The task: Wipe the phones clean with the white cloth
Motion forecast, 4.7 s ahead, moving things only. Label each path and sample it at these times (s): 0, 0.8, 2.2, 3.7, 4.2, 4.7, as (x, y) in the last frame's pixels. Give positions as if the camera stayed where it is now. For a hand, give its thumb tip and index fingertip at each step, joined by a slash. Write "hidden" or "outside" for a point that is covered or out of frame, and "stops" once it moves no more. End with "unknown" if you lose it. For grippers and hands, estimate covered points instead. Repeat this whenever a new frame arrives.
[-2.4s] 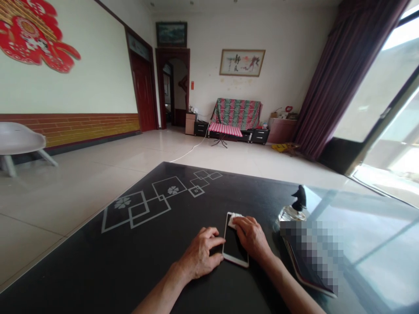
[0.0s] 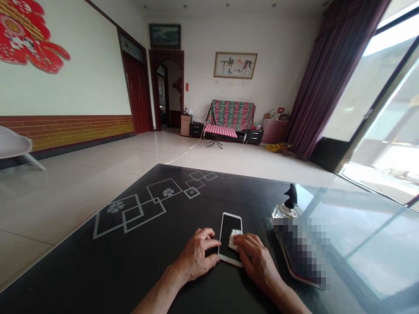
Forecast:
white cloth: (234, 239) (236, 240) (236, 216) (234, 221) (229, 234) (227, 214)
right hand: (241, 247)/(233, 245) (241, 248)/(234, 246) (240, 219)/(235, 218) (237, 227)/(231, 226) (234, 241)/(227, 240) (232, 217)/(226, 217)

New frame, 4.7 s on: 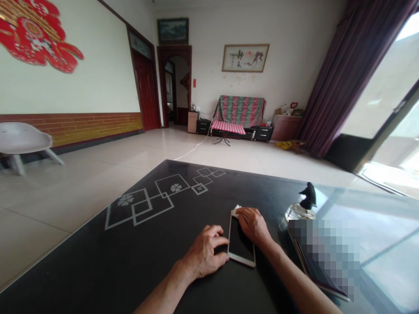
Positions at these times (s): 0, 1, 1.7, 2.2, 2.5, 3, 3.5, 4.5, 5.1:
white smartphone: (242, 239) (240, 237) (242, 240) (241, 237) (241, 239) (242, 240) (233, 237) (228, 240) (226, 243)
white cloth: (236, 212) (237, 229) (234, 217) (237, 238) (243, 233) (245, 233) (236, 245) (245, 229) (239, 240)
left hand: (227, 257)/(233, 245) (227, 257)/(233, 248) (227, 257)/(232, 247) (227, 257)/(232, 249) (227, 257)/(232, 248) (227, 258)/(233, 242) (235, 271)/(230, 230) (214, 253)/(221, 222) (209, 255)/(220, 224)
right hand: (242, 215)/(235, 215) (242, 236)/(234, 233) (238, 222)/(231, 221) (244, 248)/(235, 247) (249, 240)/(241, 238) (251, 240)/(243, 236) (244, 253)/(235, 250) (250, 235)/(244, 231) (245, 248)/(240, 246)

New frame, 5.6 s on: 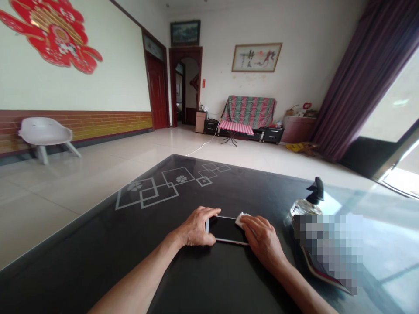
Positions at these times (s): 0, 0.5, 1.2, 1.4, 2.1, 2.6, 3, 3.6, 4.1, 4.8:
white cloth: (242, 220) (231, 229) (224, 227) (229, 235) (221, 218) (213, 222) (213, 221) (216, 215) (214, 225) (229, 214)
right hand: (244, 225)/(238, 222) (236, 239)/(229, 235) (229, 233)/(220, 230) (232, 241)/(223, 237) (224, 223)/(218, 223) (219, 227)/(213, 228) (217, 227)/(211, 228) (220, 219)/(215, 218) (221, 229)/(216, 231) (232, 216)/(228, 218)

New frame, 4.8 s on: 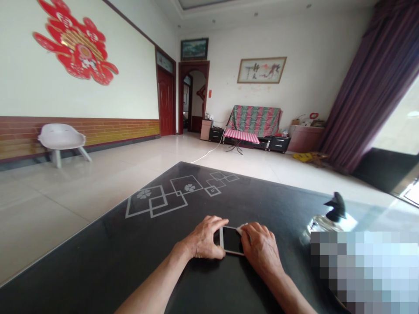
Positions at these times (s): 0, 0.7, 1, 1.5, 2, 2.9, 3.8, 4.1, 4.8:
white cloth: (242, 229) (253, 244) (261, 239) (259, 244) (261, 246) (263, 255) (250, 251) (266, 239) (260, 232)
right hand: (245, 231)/(241, 232) (256, 247)/(252, 248) (263, 244)/(259, 243) (262, 249)/(258, 250) (265, 250)/(260, 252) (268, 256)/(268, 263) (256, 256)/(251, 260) (268, 240)/(263, 241) (267, 241)/(256, 234)

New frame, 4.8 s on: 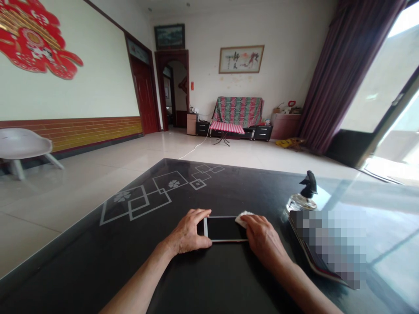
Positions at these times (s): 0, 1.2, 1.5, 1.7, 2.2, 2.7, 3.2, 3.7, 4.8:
white cloth: (242, 218) (212, 215) (217, 223) (230, 227) (245, 224) (244, 224) (250, 216) (256, 211) (258, 207)
left hand: (208, 243)/(215, 211) (207, 240)/(209, 207) (207, 240)/(209, 207) (207, 240)/(210, 207) (204, 239)/(211, 209) (209, 241)/(213, 212) (210, 241)/(214, 214) (215, 242)/(231, 213) (220, 239)/(234, 215)
right hand: (249, 226)/(239, 220) (219, 225)/(207, 223) (224, 232)/(212, 232) (239, 238)/(225, 234) (254, 233)/(243, 225) (253, 231)/(242, 226) (258, 222)/(248, 217) (263, 219)/(255, 214) (266, 218)/(258, 210)

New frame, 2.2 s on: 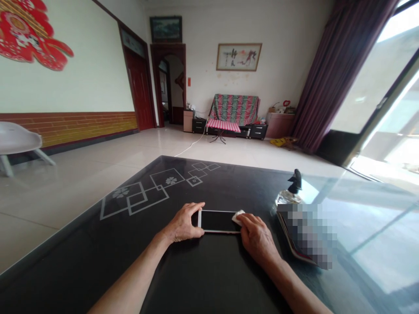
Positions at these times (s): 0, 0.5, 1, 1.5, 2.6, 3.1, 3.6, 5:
white smartphone: (221, 222) (216, 223) (217, 223) (225, 222) (222, 215) (220, 213) (222, 214) (226, 216)
white cloth: (238, 217) (236, 217) (242, 210) (247, 206) (249, 202) (246, 201) (245, 200) (252, 198)
left hand: (200, 231)/(207, 204) (205, 232)/(208, 206) (205, 233)/(209, 209) (210, 233)/(225, 207) (215, 230)/(228, 209) (217, 226)/(225, 205) (217, 228)/(228, 207) (219, 230)/(232, 215)
right hand: (245, 225)/(236, 219) (244, 223)/(234, 219) (249, 215)/(240, 211) (254, 212)/(246, 208) (256, 211)/(249, 204) (253, 212)/(245, 204) (252, 211)/(246, 203) (258, 205)/(251, 200)

